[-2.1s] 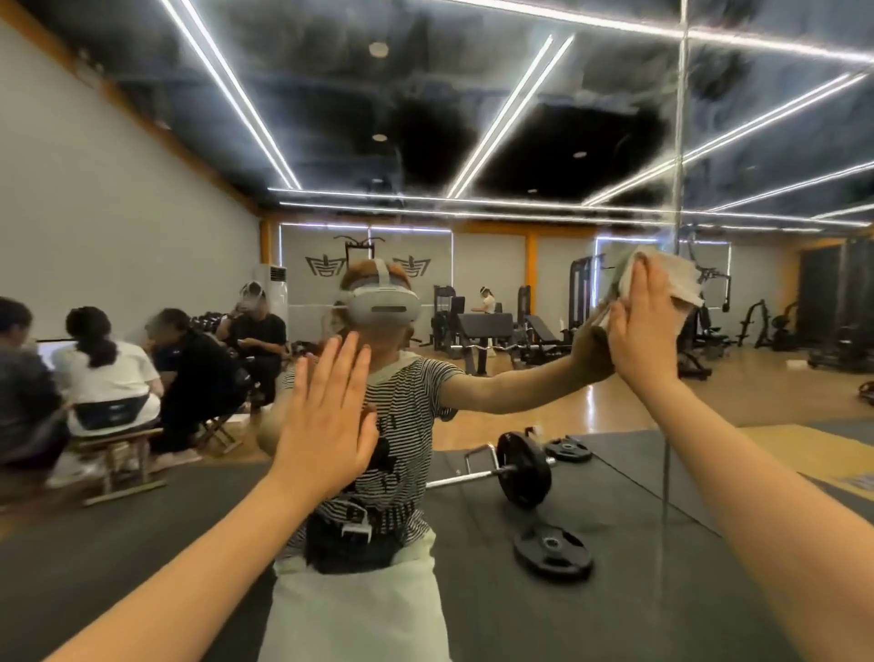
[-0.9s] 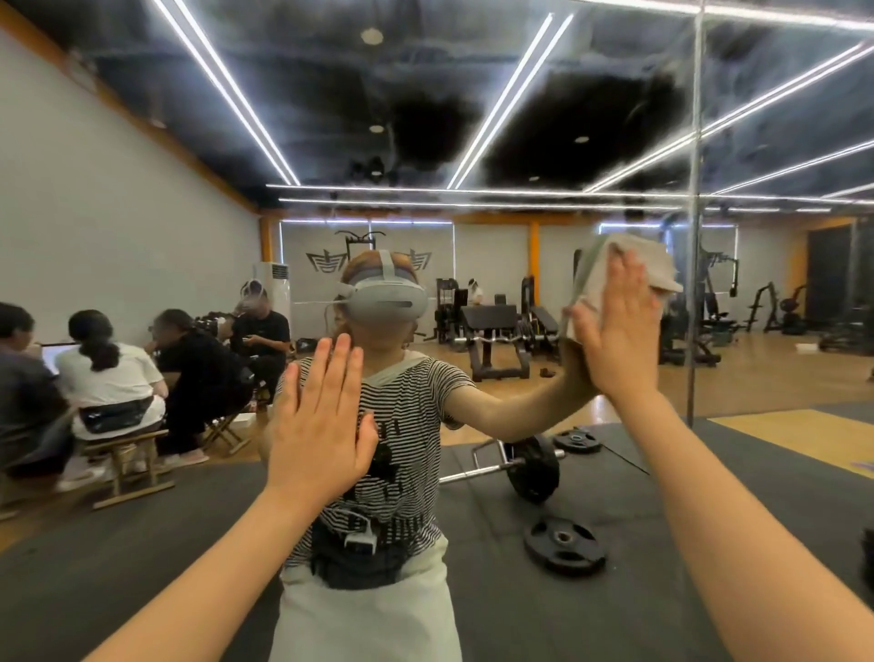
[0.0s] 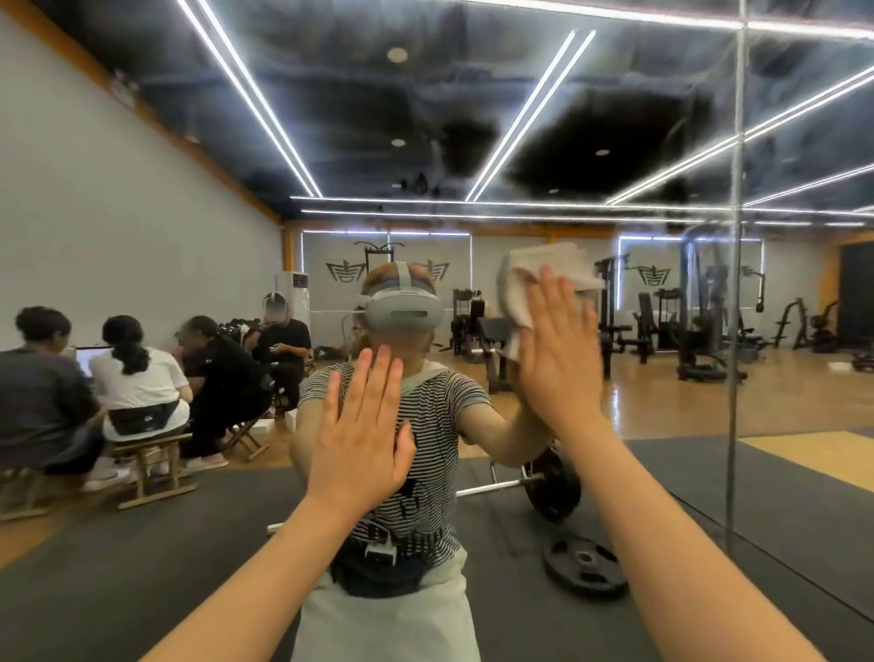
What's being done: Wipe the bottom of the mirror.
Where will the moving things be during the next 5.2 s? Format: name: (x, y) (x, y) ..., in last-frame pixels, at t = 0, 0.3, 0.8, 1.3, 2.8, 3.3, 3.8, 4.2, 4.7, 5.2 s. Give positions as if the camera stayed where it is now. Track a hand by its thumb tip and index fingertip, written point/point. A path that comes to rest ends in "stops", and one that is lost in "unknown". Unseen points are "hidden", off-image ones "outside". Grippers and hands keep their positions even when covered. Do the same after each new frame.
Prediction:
white cleaning cloth: (553, 284) (587, 282) (476, 292) (398, 296) (348, 289) (315, 294) (321, 310) (326, 319) (330, 318) (330, 330)
left hand: (404, 421)/(389, 356) (404, 421)/(390, 355) (390, 428)/(384, 358) (226, 413)/(203, 347) (230, 416)/(205, 349) (228, 413)/(207, 349) (231, 417)/(212, 353) (205, 428)/(211, 359) (55, 406)/(33, 343) (79, 410)/(44, 351)
right hand: (523, 325)/(537, 276) (546, 314)/(565, 272) (442, 336)/(449, 278) (344, 324)/(368, 268) (298, 314)/(328, 262) (267, 321)/(291, 268) (282, 352)/(286, 288) (286, 364)/(296, 299) (285, 365)/(296, 300) (290, 373)/(299, 310)

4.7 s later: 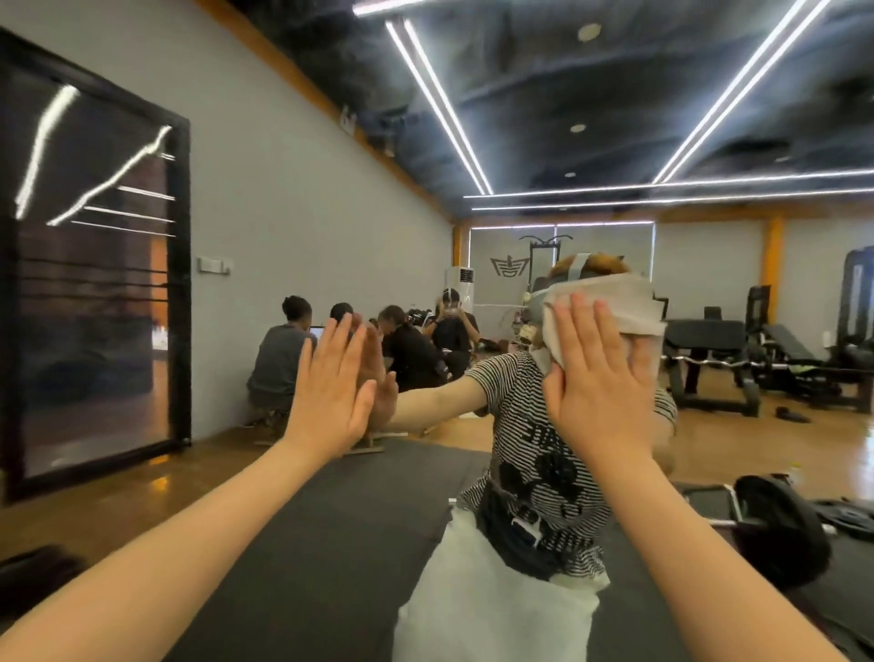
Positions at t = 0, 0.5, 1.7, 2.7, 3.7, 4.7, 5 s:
white cleaning cloth: (605, 314) (606, 326) (590, 330) (437, 322) (387, 325) (353, 327) (265, 317)
left hand: (373, 373)/(359, 322) (383, 378)/(364, 329) (319, 393)/(325, 339) (321, 392)/(325, 337) (299, 399)/(311, 344) (169, 385)/(156, 342) (169, 386)/(156, 341)
right hand: (554, 358)/(568, 294) (559, 366)/(573, 304) (544, 359)/(577, 308) (404, 338)/(426, 285) (359, 350)/(371, 306) (321, 331)/(361, 294) (235, 330)/(254, 289)

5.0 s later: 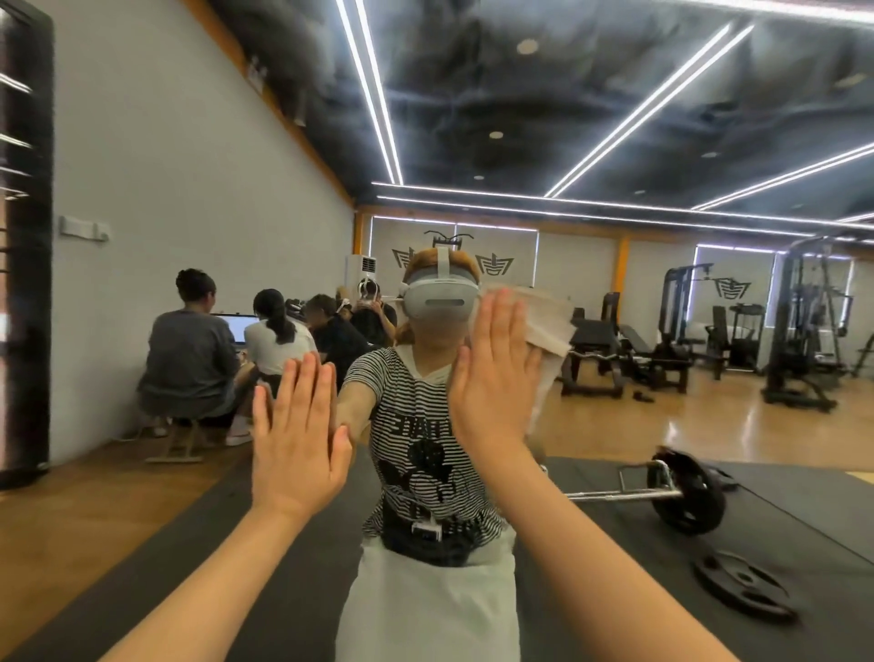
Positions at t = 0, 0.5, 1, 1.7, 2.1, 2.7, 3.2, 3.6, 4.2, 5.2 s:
white cleaning cloth: (524, 329) (636, 342) (510, 326) (448, 318) (450, 327) (456, 343) (455, 347) (459, 353) (433, 357) (398, 349)
left hand: (337, 417)/(315, 354) (337, 418)/(315, 355) (338, 418)/(315, 356) (336, 418)/(317, 355) (337, 418)/(317, 356) (338, 427)/(316, 362) (317, 453)/(318, 387) (178, 458)/(186, 386) (189, 433)/(201, 367) (190, 430)/(196, 364)
right hand: (468, 343)/(495, 292) (580, 340)/(621, 302) (485, 376)/(474, 317) (412, 368)/(404, 311) (411, 375)/(410, 317) (415, 390)/(420, 325) (416, 396)/(422, 326) (402, 390)/(425, 328) (372, 371)/(416, 324) (364, 381)/(376, 324)

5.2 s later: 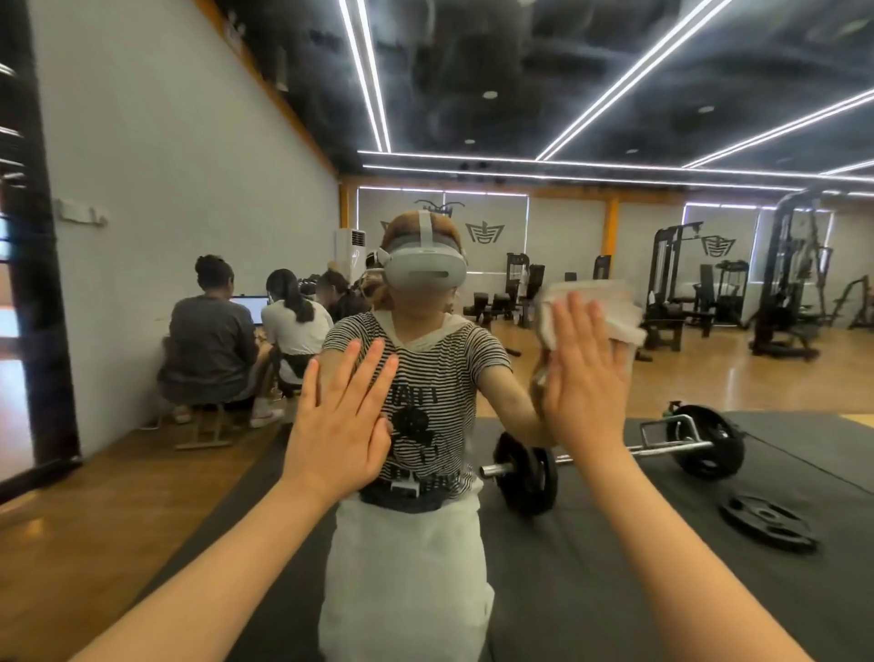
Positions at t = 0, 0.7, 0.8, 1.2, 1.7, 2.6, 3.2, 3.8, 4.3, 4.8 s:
white cleaning cloth: (593, 321) (510, 331) (565, 328) (505, 334) (457, 340) (457, 342) (455, 341) (448, 344) (362, 358) (308, 358)
left hand: (384, 411)/(389, 346) (384, 415)/(389, 349) (384, 414)/(388, 348) (383, 415)/(387, 349) (382, 412)/(388, 347) (237, 458)/(218, 383) (175, 435)/(141, 361) (179, 439)/(145, 366) stops
right hand: (553, 354)/(562, 297) (477, 374)/(476, 313) (527, 360)/(536, 305) (447, 360)/(479, 303) (416, 379)/(424, 321) (417, 385)/(424, 325) (411, 381)/(423, 325) (407, 374)/(430, 324) (320, 386)/(339, 334) (262, 387)/(291, 329)

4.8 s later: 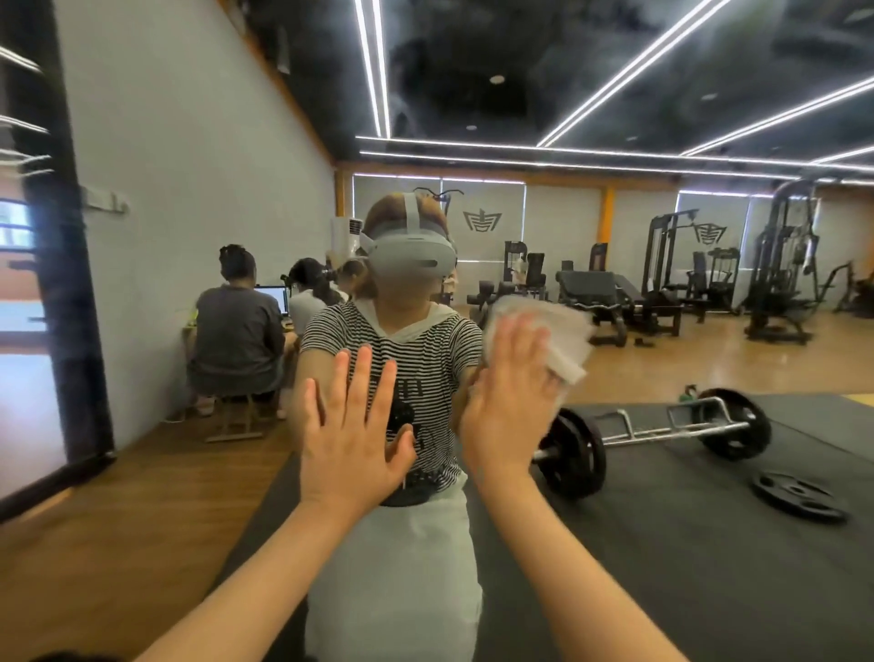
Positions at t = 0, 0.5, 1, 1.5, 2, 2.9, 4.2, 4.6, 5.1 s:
white cleaning cloth: (542, 341) (649, 337) (580, 331) (486, 344) (486, 344) (322, 348) (394, 346) stops
left hand: (405, 420)/(382, 351) (404, 419)/(381, 352) (405, 419)/(383, 350) (405, 422)/(384, 349) (239, 461)/(253, 386) (182, 436)/(146, 364) (178, 434)/(141, 373) (178, 430)/(135, 375) (162, 452)/(140, 382)
right hand: (492, 370)/(517, 314) (603, 347)/(639, 301) (540, 371)/(549, 313) (442, 380)/(454, 320) (438, 382)/(454, 322) (297, 404)/(288, 338) (365, 396)/(364, 334) (363, 406)/(361, 340) (366, 406)/(365, 340)

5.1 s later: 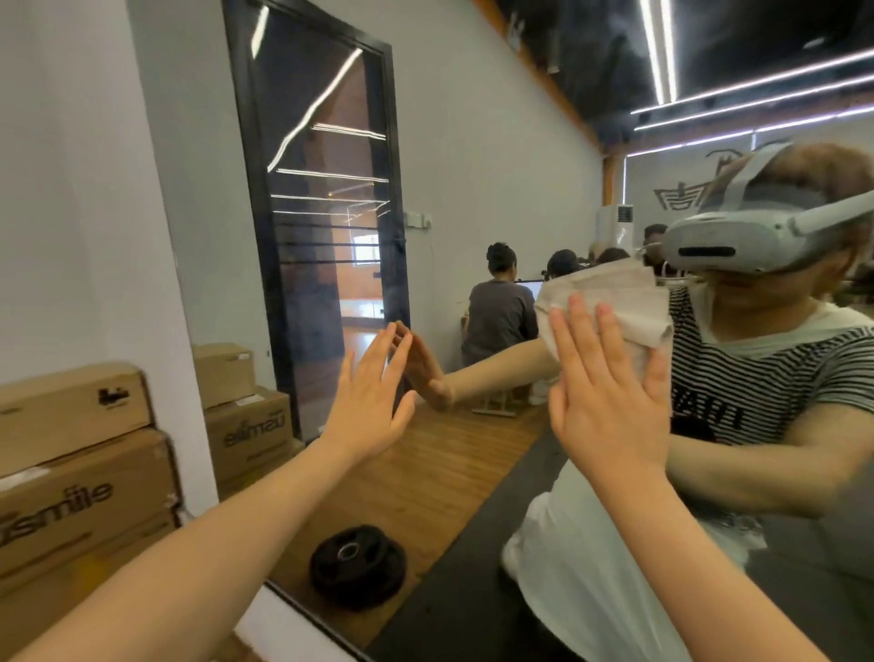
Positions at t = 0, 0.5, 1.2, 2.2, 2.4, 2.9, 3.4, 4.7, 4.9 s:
white cleaning cloth: (608, 314) (610, 314) (593, 321) (466, 300) (408, 310) (396, 312) (352, 303) (309, 321) (309, 323)
left hand: (414, 387)/(404, 332) (359, 371)/(351, 324) (365, 366)/(350, 320) (374, 374)/(353, 320) (373, 373)/(352, 319) (295, 380)/(280, 343) (297, 376)/(281, 343) (305, 383)/(278, 345) (300, 378)/(277, 345)
right hand: (573, 371)/(572, 300) (573, 366)/(576, 301) (547, 343)/(592, 302) (431, 322)/(460, 275) (387, 338)/(391, 291) (371, 330)/(390, 292) (345, 337)/(336, 298) (301, 356)/(292, 317) (297, 356)/(290, 317)

